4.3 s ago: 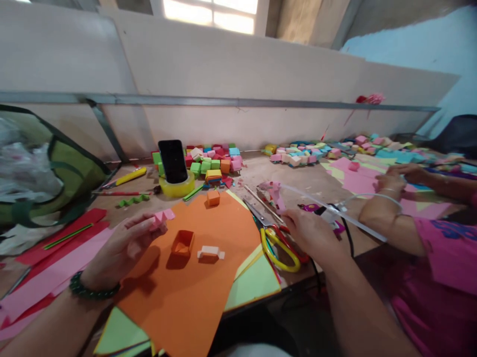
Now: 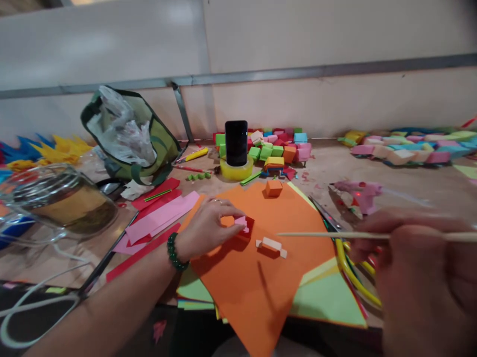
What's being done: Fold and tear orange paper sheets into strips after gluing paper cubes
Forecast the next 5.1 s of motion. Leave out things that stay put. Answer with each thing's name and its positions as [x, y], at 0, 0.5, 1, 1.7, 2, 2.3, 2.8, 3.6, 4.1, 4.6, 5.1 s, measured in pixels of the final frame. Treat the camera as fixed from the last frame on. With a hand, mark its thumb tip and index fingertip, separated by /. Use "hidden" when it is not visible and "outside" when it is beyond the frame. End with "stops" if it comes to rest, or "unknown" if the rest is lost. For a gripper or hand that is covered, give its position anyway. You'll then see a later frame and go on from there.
pink accordion-folded paper strip: [241, 222] [240, 224] [241, 224] [240, 229] [240, 230] [239, 229] [240, 230] [240, 233] [242, 232] stops
orange paper box: [244, 229] [246, 228] [247, 229] [242, 227] [242, 226] [241, 226] [243, 227] [245, 236] [247, 234] [247, 238] [249, 238]
wooden skewer: [373, 235] [288, 218] [275, 219] [277, 217] [268, 220] [268, 222] [271, 222] [279, 221] [279, 220] [284, 218] [277, 224]
left hand: [244, 224]/[248, 221] [244, 225]/[247, 224] [244, 226]/[247, 224] [246, 237]/[253, 224] [245, 237]/[251, 228] [247, 238]/[252, 228] [250, 238]/[253, 229] [247, 239]/[253, 230] [245, 239]/[255, 230] [247, 241]/[255, 232] [244, 240]/[251, 235]
right hand: [396, 221]/[361, 226] [277, 215]/[274, 223] [266, 217]/[265, 224] [267, 215]/[266, 221] [256, 220]/[259, 227] [256, 222]/[258, 231] [260, 222]/[263, 230] [258, 223]/[256, 233] [257, 221]/[259, 232] [263, 221]/[262, 230] [258, 224]/[262, 239]

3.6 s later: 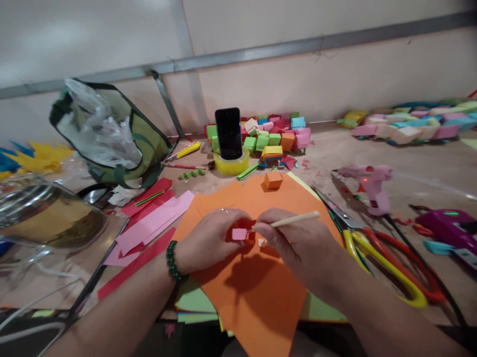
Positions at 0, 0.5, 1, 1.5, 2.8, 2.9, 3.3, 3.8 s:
pink accordion-folded paper strip: [239, 234] [242, 233] [241, 235] [244, 236] [234, 219] [241, 220] hidden hidden
orange paper box: [245, 236] [248, 234] [248, 238] [250, 238] [238, 208] [245, 209] [295, 225] [274, 207]
wooden skewer: [283, 222] [282, 221] [289, 219] [280, 225] [307, 236] stops
left hand: [248, 240]/[254, 229] [246, 240]/[256, 229] [248, 242]/[257, 232] [245, 241]/[252, 234] [230, 215]/[235, 177] [237, 217]/[243, 182] [279, 227]/[327, 213] [289, 235]/[275, 184]
right hand: [258, 226]/[257, 236] [257, 223]/[261, 234] [264, 222]/[263, 231] [258, 227]/[265, 240] [313, 237]/[287, 215] [310, 229]/[292, 202] [302, 209]/[287, 183] [281, 216]/[285, 172]

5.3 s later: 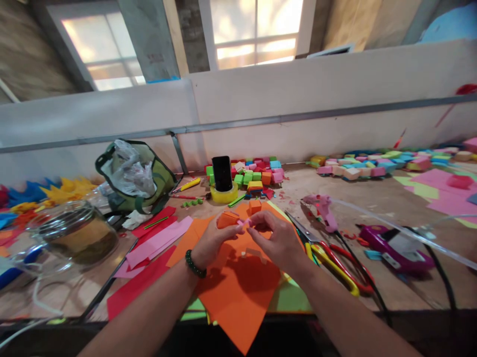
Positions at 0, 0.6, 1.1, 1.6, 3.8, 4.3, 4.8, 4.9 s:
pink hot glue gun: [322, 207] [322, 207] [322, 206] [360, 197] [292, 233] [338, 193] [317, 206] [316, 206]
pink accordion-folded paper strip: [244, 225] [236, 217] [251, 205] [244, 208] [243, 214] [248, 218] [243, 214] [242, 214]
orange paper box: [228, 220] [220, 217] [235, 205] [229, 209] [229, 211] [233, 214] [227, 211] [224, 211]
left hand: [244, 226]/[241, 219] [234, 218]/[232, 212] [247, 210]/[245, 207] [239, 212]/[238, 209] [242, 216]/[244, 214] [244, 219]/[245, 212] [239, 216]/[240, 213] [237, 216]/[237, 213]
right hand: [250, 227]/[249, 224] [286, 226]/[287, 223] [312, 214]/[320, 220] [336, 203]/[341, 211] [278, 243]/[287, 258] [319, 202]/[327, 217] [309, 211]/[315, 217] [308, 214]/[315, 218]

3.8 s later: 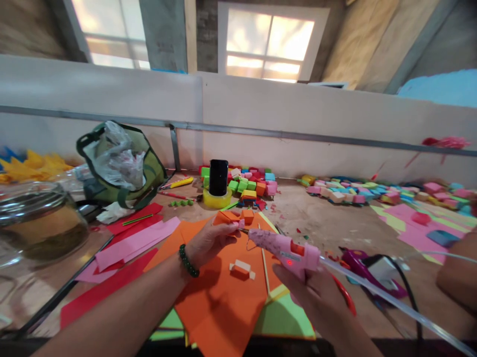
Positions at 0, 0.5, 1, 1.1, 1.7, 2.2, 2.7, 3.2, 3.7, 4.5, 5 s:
pink hot glue gun: [292, 253] [334, 216] [307, 223] stops
pink accordion-folded paper strip: [240, 224] [244, 229] [239, 224] [238, 224] [236, 229] [239, 245] [244, 265] [218, 215] [214, 223] [227, 238] [230, 240]
orange paper box: [226, 218] [229, 222] [223, 219] [220, 218] [216, 223] [224, 244] [227, 253] [202, 208] [199, 214] [215, 226] [218, 229]
orange paper box: [247, 217] [247, 217] [247, 217] [247, 217] [247, 217] [247, 217] [247, 217] [247, 217] [244, 215] [231, 248] [231, 248]
left hand: [240, 226]/[240, 223] [241, 230]/[241, 222] [236, 226]/[236, 222] [234, 226]/[233, 221] [231, 231]/[228, 228] [237, 250]/[243, 247] [235, 269]/[242, 238] [213, 213]/[209, 202] [210, 221]/[206, 210] [222, 235]/[219, 217] [226, 236]/[223, 217]
right hand: [275, 260]/[281, 277] [315, 222]/[319, 238] [299, 228]/[303, 234] [298, 230]/[303, 235] [282, 274]/[287, 254] [233, 253]/[231, 226] [242, 245]/[237, 228] [268, 232]/[266, 225] [243, 218]/[243, 211] [276, 238]/[270, 233] [269, 269]/[264, 274]

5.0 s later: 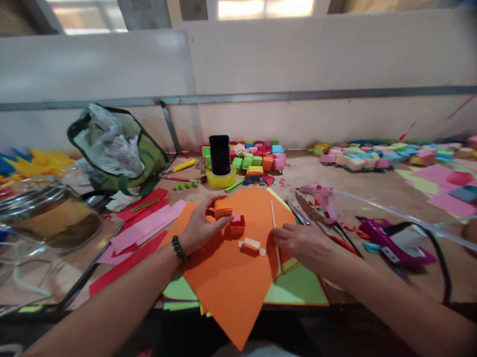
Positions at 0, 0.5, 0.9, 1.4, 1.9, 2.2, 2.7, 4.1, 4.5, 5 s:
orange paper box: [223, 208] [230, 213] [230, 215] [233, 216] [235, 218] [236, 218] [235, 220] [213, 198] [219, 208] [225, 214]
orange paper box: [237, 225] [237, 225] [237, 225] [237, 225] [244, 227] [244, 227] [244, 229] [231, 208] [241, 213] [249, 213]
wooden skewer: [276, 236] [280, 214] [284, 189] [273, 195] [274, 196] [273, 196] [272, 203] [261, 204] stops
left hand: [231, 215]/[227, 196] [236, 221]/[235, 202] [240, 221]/[238, 201] [242, 224]/[241, 203] [244, 230]/[240, 204] [243, 231]/[242, 204] [241, 234]/[242, 204] [223, 209]/[220, 186] [227, 217]/[230, 192] [221, 205]/[233, 191]

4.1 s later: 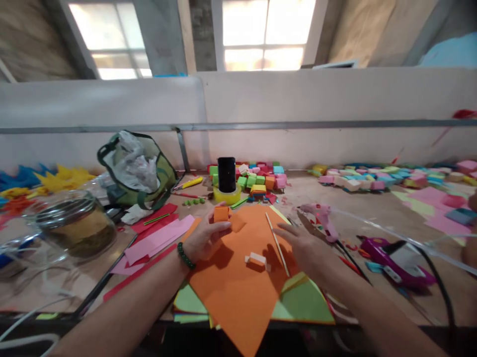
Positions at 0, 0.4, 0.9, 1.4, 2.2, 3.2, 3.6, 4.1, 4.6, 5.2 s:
orange paper box: [221, 213] [228, 222] [233, 228] [237, 229] stops
orange paper box: [238, 223] [246, 228] [254, 228] [253, 230] [254, 232] [252, 232] stops
left hand: [231, 223]/[227, 202] [236, 230]/[237, 208] [230, 219]/[239, 208] [234, 222]/[240, 209] [239, 227]/[243, 213] [236, 225]/[239, 210] [236, 228]/[238, 214] [240, 233]/[237, 208] [239, 232]/[240, 209] [241, 229]/[241, 209]
right hand: [290, 245]/[270, 233] [243, 237]/[251, 221] [255, 234]/[259, 220] [251, 239]/[256, 220] [249, 239]/[250, 224] [249, 241]/[247, 222] [254, 235]/[248, 221] [250, 234]/[246, 222] [250, 234]/[250, 220] [246, 240]/[249, 219]

